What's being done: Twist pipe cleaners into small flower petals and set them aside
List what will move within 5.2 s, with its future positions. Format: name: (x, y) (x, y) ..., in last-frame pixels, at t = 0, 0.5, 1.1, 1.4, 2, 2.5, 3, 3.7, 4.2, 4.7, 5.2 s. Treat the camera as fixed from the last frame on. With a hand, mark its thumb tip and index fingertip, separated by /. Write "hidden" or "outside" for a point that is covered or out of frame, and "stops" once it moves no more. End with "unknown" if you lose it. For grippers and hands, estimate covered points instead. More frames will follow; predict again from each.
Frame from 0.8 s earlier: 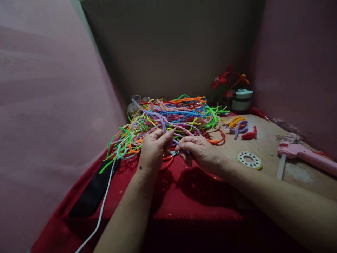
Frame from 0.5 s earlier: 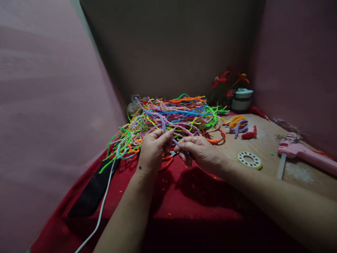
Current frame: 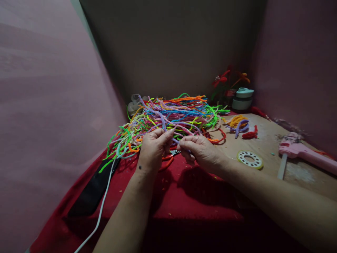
lavender pipe cleaner: (161, 118) (172, 109) (184, 107) (184, 108) (182, 111) (190, 106) (199, 105) (194, 99) (206, 96) (167, 101) (169, 125)
orange-handled pliers: (171, 155) (171, 154) (167, 144) (173, 135) (173, 138) (174, 137) (175, 138) (178, 137) (175, 154) (174, 157) (176, 157)
left hand: (174, 131)/(168, 141) (166, 149)/(166, 151) (168, 154)/(170, 148) (170, 148)/(176, 137) (167, 144)/(171, 135) (165, 145)/(172, 134) (166, 147)/(173, 137) (173, 145)/(179, 138) (172, 156)/(176, 153) (178, 135)/(177, 141) (173, 152)/(172, 152)
right hand: (180, 145)/(183, 154) (187, 133)/(185, 136) (192, 128)/(190, 130) (192, 128)/(190, 131) (193, 131)/(192, 132) (191, 131)/(192, 132) (190, 131)/(192, 133) (190, 133)/(190, 132) (192, 126)/(193, 129) (179, 149)/(181, 154) (182, 143)/(183, 146)

